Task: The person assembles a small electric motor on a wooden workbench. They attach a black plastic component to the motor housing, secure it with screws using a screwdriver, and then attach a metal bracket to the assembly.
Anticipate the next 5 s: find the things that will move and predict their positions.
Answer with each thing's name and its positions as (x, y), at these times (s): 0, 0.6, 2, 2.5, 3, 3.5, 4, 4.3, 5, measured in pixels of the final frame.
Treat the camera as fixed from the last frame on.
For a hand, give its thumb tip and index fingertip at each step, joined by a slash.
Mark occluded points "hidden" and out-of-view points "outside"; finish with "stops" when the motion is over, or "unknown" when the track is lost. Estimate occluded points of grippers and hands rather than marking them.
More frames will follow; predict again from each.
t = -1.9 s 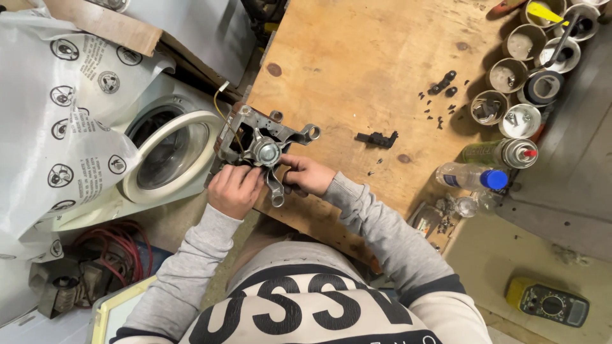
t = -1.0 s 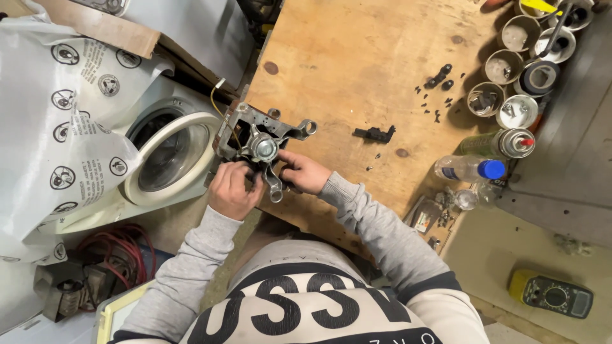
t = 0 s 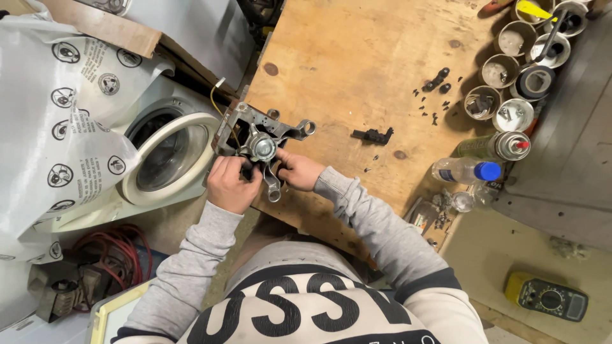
small electric motor: (255, 143) (254, 144) (243, 140) (253, 138) (254, 136) (251, 134) stops
left hand: (254, 168)/(246, 164) (254, 167)/(246, 168) (249, 171)/(213, 137) (258, 175)/(233, 140) (257, 173)/(235, 140) (258, 175)/(251, 164) (259, 171)/(257, 163) (260, 170)/(264, 162) (262, 169)/(267, 163)
right hand: (280, 173)/(264, 150) (280, 174)/(264, 153) (278, 182)/(280, 170) (283, 179)/(285, 172) (284, 177)/(288, 170) (283, 172)/(292, 168) (272, 178)/(279, 168) (271, 181)/(272, 169) (270, 180)/(276, 177)

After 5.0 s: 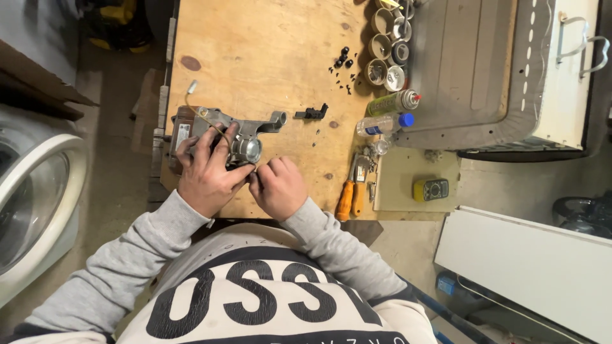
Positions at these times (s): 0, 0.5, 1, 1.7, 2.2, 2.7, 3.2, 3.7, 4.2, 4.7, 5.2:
orange-handled screwdriver: (347, 195) (347, 195) (347, 195) (347, 195) (347, 195) (347, 195) (349, 186) (366, 187) (313, 189) (310, 189) (310, 184)
right hand: (252, 180)/(260, 176) (252, 180)/(260, 179) (251, 181)/(259, 175) (250, 178)/(261, 178) (250, 177)/(261, 177) (248, 171)/(258, 169) (334, 194)/(357, 180) (364, 201)/(374, 192) (333, 202)/(321, 185) (328, 202)/(312, 187) (328, 181)/(326, 167)

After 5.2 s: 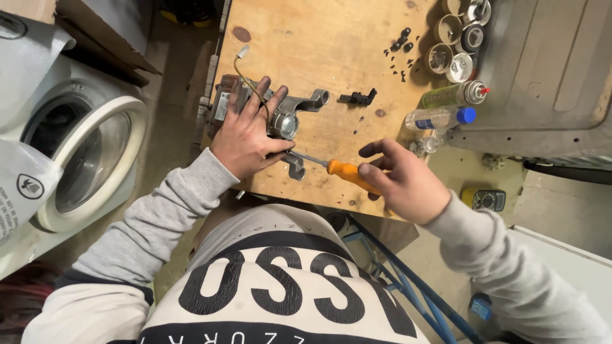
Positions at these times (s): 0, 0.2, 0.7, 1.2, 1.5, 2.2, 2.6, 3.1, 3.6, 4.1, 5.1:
small electric motor: (254, 117) (255, 118) (257, 119) (264, 121) (269, 120) (258, 120) (256, 122) stops
left hand: (285, 156)/(285, 148) (285, 153)/(288, 148) (285, 153)/(291, 145) (278, 155)/(287, 136) (280, 152)/(283, 120) (282, 157)/(293, 145) (284, 157)/(291, 147) (284, 157)/(289, 148) (283, 157)/(287, 148) (282, 158)/(281, 150) (281, 159)/(278, 154)
right hand: (363, 171)/(364, 157) (378, 197)/(379, 168) (372, 205)/(369, 175) (368, 204)/(369, 175) (371, 201)/(371, 176) (369, 196)/(369, 168) (364, 204)/(367, 176) (359, 200)/(367, 173) (353, 206)/(369, 203) (368, 201)/(367, 169) (362, 199)/(363, 174)

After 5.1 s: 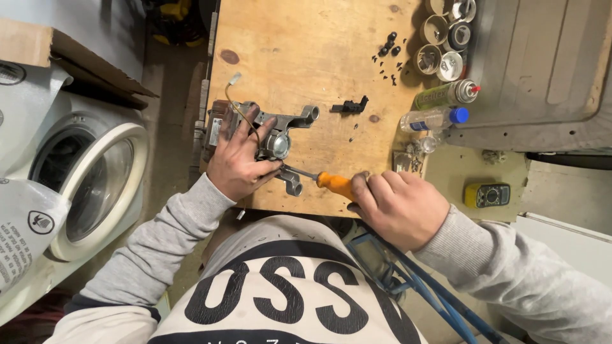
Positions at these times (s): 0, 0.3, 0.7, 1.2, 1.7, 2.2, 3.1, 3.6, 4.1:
orange-handled screwdriver: (334, 183) (333, 185) (333, 184) (331, 186) (332, 192) (326, 193) (325, 192) (330, 190) (328, 195)
right hand: (361, 204)/(360, 180) (350, 212)/(363, 186) (345, 205)/(364, 197) (350, 213)/(361, 193) (355, 220)/(362, 191) (365, 219)/(353, 190) (356, 221)/(361, 189) (354, 199)/(375, 210) (347, 221)/(359, 190)

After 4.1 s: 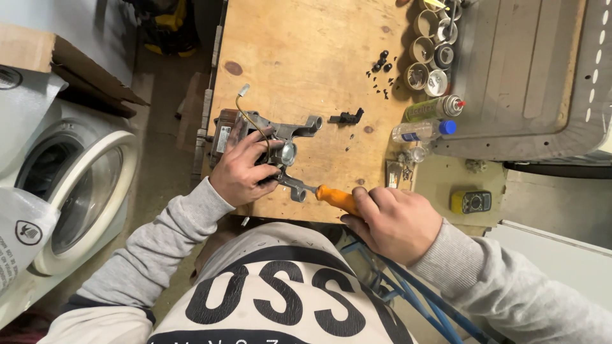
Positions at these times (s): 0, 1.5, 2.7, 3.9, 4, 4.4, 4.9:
small electric motor: (255, 146) (246, 146) (260, 144) (254, 137) (255, 140) (270, 176) (275, 176)
orange-handled screwdriver: (334, 197) (344, 169) (357, 188) (360, 196) stops
small metal socket: hidden (314, 173) (367, 169) stops
black plastic brush holder: hidden hidden (268, 171) (267, 161) (272, 161) (292, 178) (291, 183)
left hand: (274, 181)/(273, 174) (276, 192)/(281, 166) (250, 212)/(250, 203) (224, 146)/(221, 138) (224, 147)/(215, 136) (272, 150)/(260, 146) (284, 179)/(295, 159)
right hand: (348, 224)/(359, 194) (320, 181)/(326, 176) (351, 199)/(361, 193) (286, 174)/(291, 165) (288, 174)/(292, 169) (305, 190)/(309, 198) (304, 201)/(295, 210)

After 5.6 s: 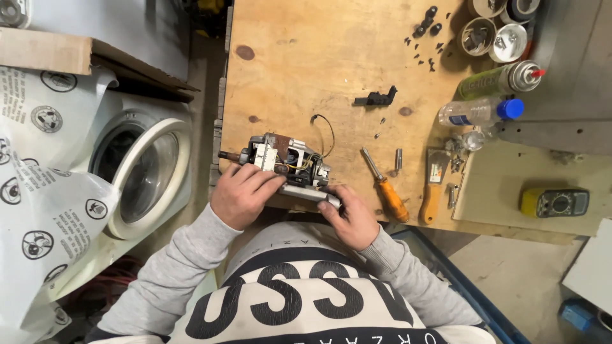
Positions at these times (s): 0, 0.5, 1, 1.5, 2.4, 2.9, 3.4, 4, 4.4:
left hand: (268, 191)/(282, 179) (275, 185)/(286, 171) (273, 177)/(285, 167) (270, 179)/(283, 166) (271, 182)/(282, 170) (272, 188)/(284, 174) (274, 184)/(288, 174) (270, 183)/(286, 173) (268, 177)/(283, 169)

